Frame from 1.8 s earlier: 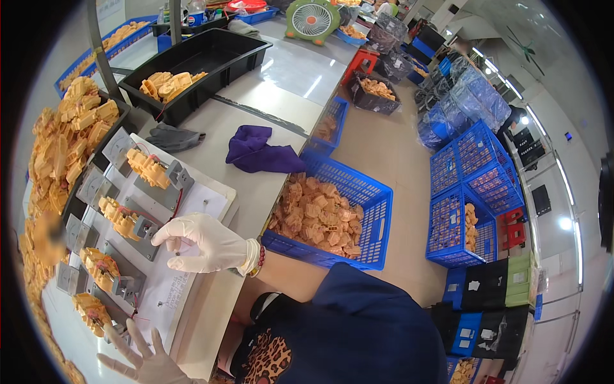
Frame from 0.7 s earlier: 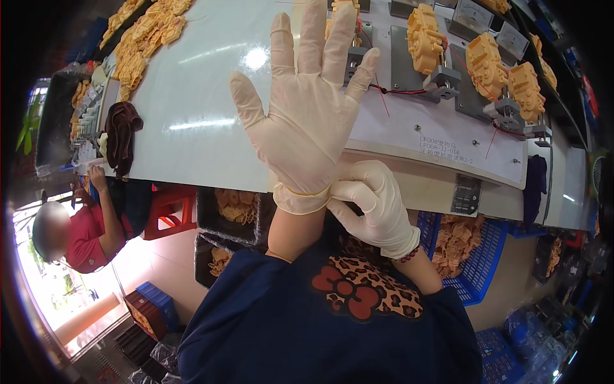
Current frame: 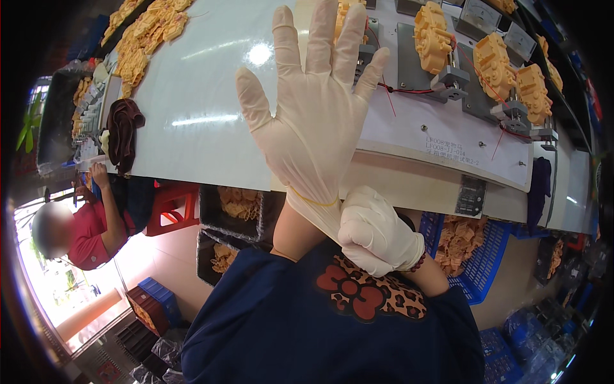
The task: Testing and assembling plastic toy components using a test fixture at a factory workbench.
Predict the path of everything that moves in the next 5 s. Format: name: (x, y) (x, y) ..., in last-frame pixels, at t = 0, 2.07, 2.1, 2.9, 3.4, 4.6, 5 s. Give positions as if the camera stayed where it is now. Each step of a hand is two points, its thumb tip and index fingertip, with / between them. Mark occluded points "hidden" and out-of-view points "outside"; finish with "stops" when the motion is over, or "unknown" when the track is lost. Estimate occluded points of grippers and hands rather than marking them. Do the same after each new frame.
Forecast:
left hand: (249, 49)/outside (241, 68)/outside (244, 62)/outside (226, 102)/outside (158, 137)/(192, 20) (243, 121)/(404, 46) (239, 161)/(269, 152)
right hand: (342, 247)/(347, 242) (318, 215)/(331, 202) (319, 216)/(331, 204) (330, 248)/(335, 246) (317, 247)/(306, 235) (307, 187)/(314, 182) (388, 191)/(382, 179)

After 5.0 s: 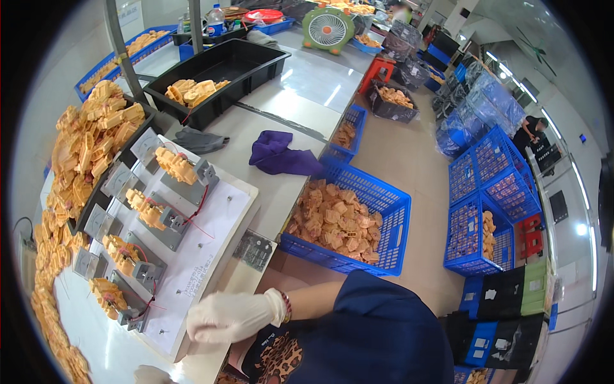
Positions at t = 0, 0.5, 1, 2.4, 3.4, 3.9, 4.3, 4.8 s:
left hand: outside (161, 338)/(156, 331) (155, 327)/(150, 320) (157, 324)/(151, 317) (168, 331)/(163, 330) stops
right hand: (203, 343)/(200, 338) (189, 284)/(172, 273) outside/(212, 372) (209, 372)/(210, 369) (187, 292)/(185, 284) (190, 274)/(187, 264) (210, 238)/(212, 226) (236, 188)/(238, 181)

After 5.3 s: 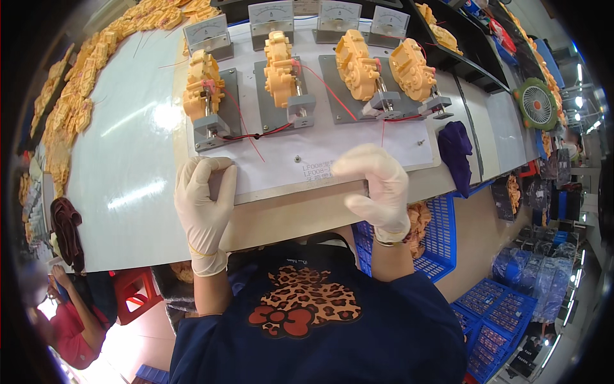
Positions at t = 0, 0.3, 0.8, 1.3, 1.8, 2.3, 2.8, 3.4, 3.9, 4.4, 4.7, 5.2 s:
left hand: (228, 170)/(225, 166) (231, 173)/(227, 170) (234, 172)/(217, 152) (238, 177)/(235, 159) (239, 179)/(238, 157) (240, 181)/(240, 161) (243, 183)/(241, 159) (137, 256)/(170, 153) (152, 272)/(179, 152) (146, 271)/(178, 147) (148, 259)/(168, 140) (136, 244)/(165, 135)
right hand: (346, 200)/(342, 171) (343, 193)/(332, 152) (376, 192)/(349, 131) (386, 200)/(360, 128) (380, 191)/(360, 119) (378, 192)/(353, 126) (379, 193)/(351, 133) (292, 222)/(289, 198) (250, 250)/(243, 246) (252, 271)/(246, 254) (258, 277)/(249, 274) (248, 289)/(243, 281)

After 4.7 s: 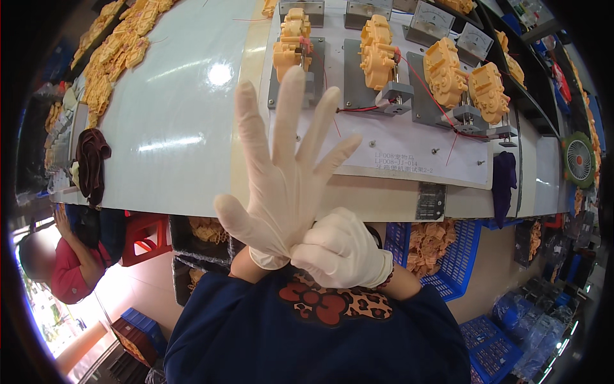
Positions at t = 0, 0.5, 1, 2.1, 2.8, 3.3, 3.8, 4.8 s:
left hand: (197, 206)/(247, 85) (183, 187)/(243, 79) (159, 187)/(199, 80) (284, 159)/(280, 163) (301, 138)/(302, 125) (293, 140)/(295, 136) stops
right hand: (299, 252)/(295, 247) (282, 262)/(284, 252) (288, 260)/(281, 258) (474, 268)/(518, 171) (383, 152)/(384, 139) (377, 150)/(377, 138) stops

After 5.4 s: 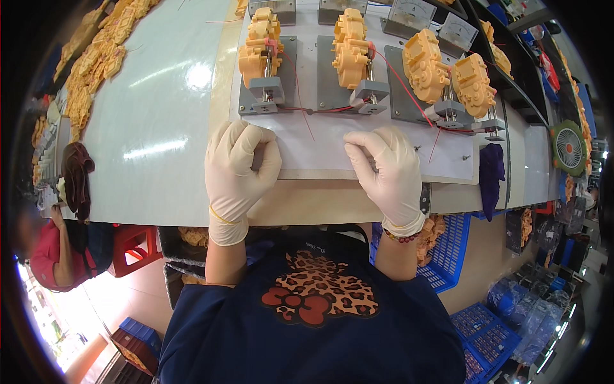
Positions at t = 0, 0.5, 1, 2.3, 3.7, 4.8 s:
right hand: (351, 150)/(354, 141) (350, 149)/(353, 138) (352, 149)/(355, 141) (368, 147)/(371, 137) (421, 186)/(425, 162) (366, 144)/(359, 138)

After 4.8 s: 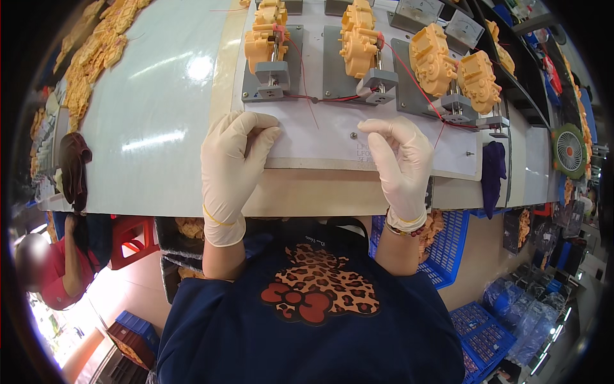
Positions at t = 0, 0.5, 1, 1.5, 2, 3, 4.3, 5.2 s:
right hand: (370, 136)/(364, 129) (368, 135)/(362, 128) (368, 133)/(361, 127) (367, 133)/(361, 127) (366, 134)/(361, 127) (353, 137)/(357, 130) stops

